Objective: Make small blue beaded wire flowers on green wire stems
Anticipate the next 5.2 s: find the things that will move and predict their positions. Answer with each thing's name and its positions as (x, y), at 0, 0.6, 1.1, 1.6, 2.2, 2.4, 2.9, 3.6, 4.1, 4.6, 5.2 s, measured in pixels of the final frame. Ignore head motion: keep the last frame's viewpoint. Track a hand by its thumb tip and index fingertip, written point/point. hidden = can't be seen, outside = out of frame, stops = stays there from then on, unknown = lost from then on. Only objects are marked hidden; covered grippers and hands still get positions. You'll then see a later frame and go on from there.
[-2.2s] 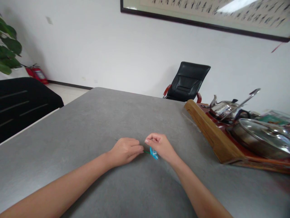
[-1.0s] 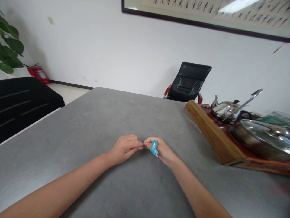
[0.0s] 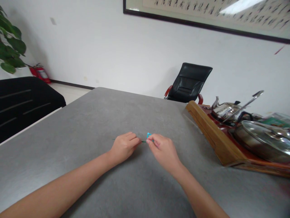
blue beaded flower on green wire stem: (149, 137) (148, 134) (156, 153) (156, 156) (149, 135) (147, 133) (146, 132) (148, 131) (155, 152) (154, 157) (148, 136)
left hand: (138, 142)/(139, 144) (138, 138)/(139, 140) (143, 151)/(145, 153) (144, 153)/(143, 155) (139, 141)/(139, 142) (138, 138)/(139, 139) (137, 137)/(138, 139) (138, 137)/(139, 139) (143, 148)/(144, 152) (144, 151)/(143, 154) (138, 140)/(140, 142)
right hand: (149, 141)/(148, 145) (142, 146)/(143, 151) (147, 144)/(149, 149) (148, 142)/(150, 145) (148, 141)/(147, 146) (146, 143)/(145, 147) (146, 144)/(143, 148) (143, 143)/(144, 148) (147, 145)/(149, 148) (148, 143)/(150, 147) (146, 146)/(145, 148)

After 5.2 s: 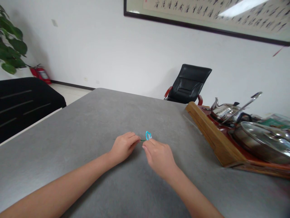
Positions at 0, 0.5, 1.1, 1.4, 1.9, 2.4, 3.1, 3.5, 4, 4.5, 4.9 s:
blue beaded flower on green wire stem: (148, 137) (148, 135) (154, 150) (155, 153) (154, 155) (147, 134) (149, 138) (153, 146) (155, 158) (147, 135) (147, 134)
left hand: (138, 141)/(140, 143) (138, 139)/(139, 142) (142, 148)/(145, 150) (143, 151)/(144, 153) (143, 151)/(140, 153) (137, 139)/(138, 141) (140, 142)/(139, 146) (141, 147)/(142, 150) (144, 156)/(143, 157) (138, 140)/(138, 141) (139, 139)/(139, 141)
right hand: (146, 146)/(145, 149) (144, 146)/(142, 150) (145, 146)/(147, 149) (145, 146)/(147, 150) (147, 141)/(148, 146) (145, 145)/(144, 149) (143, 147)/(143, 151) (143, 147)/(147, 150) (148, 142)/(150, 145) (146, 145)/(144, 149) (145, 146)/(146, 151)

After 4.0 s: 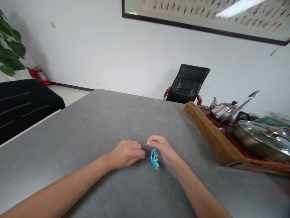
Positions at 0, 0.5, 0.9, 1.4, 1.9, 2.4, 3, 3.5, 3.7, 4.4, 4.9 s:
blue beaded flower on green wire stem: (154, 159) (146, 135) (146, 134) (152, 150) (154, 158) (145, 135) (145, 135) (148, 138) (150, 142) (152, 153) (145, 134)
left hand: (143, 156)/(142, 158) (137, 140)/(137, 142) (138, 139)/(138, 141) (142, 150)/(143, 153) (143, 156)/(140, 158) (137, 140)/(138, 142) (137, 140)/(138, 143) (140, 142)/(139, 146) (140, 145)/(141, 149) (142, 151)/(140, 153) (137, 139)/(138, 141)
right hand: (147, 142)/(149, 146) (145, 145)/(143, 149) (144, 146)/(145, 151) (143, 147)/(146, 150) (146, 144)/(147, 148) (145, 145)/(142, 148) (143, 147)/(140, 150) (142, 147)/(140, 152) (141, 147)/(142, 151) (147, 143)/(148, 147) (145, 146)/(143, 149)

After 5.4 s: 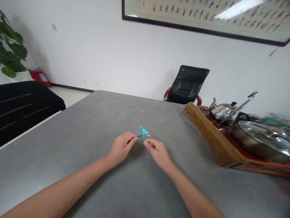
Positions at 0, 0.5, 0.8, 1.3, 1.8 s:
blue beaded flower on green wire stem: (144, 133) (140, 128) (143, 131) (146, 134) (147, 137)
right hand: (146, 143)/(145, 147) (167, 135)/(165, 136) (147, 142)/(143, 134) (142, 141)/(142, 142) (142, 143)/(145, 144)

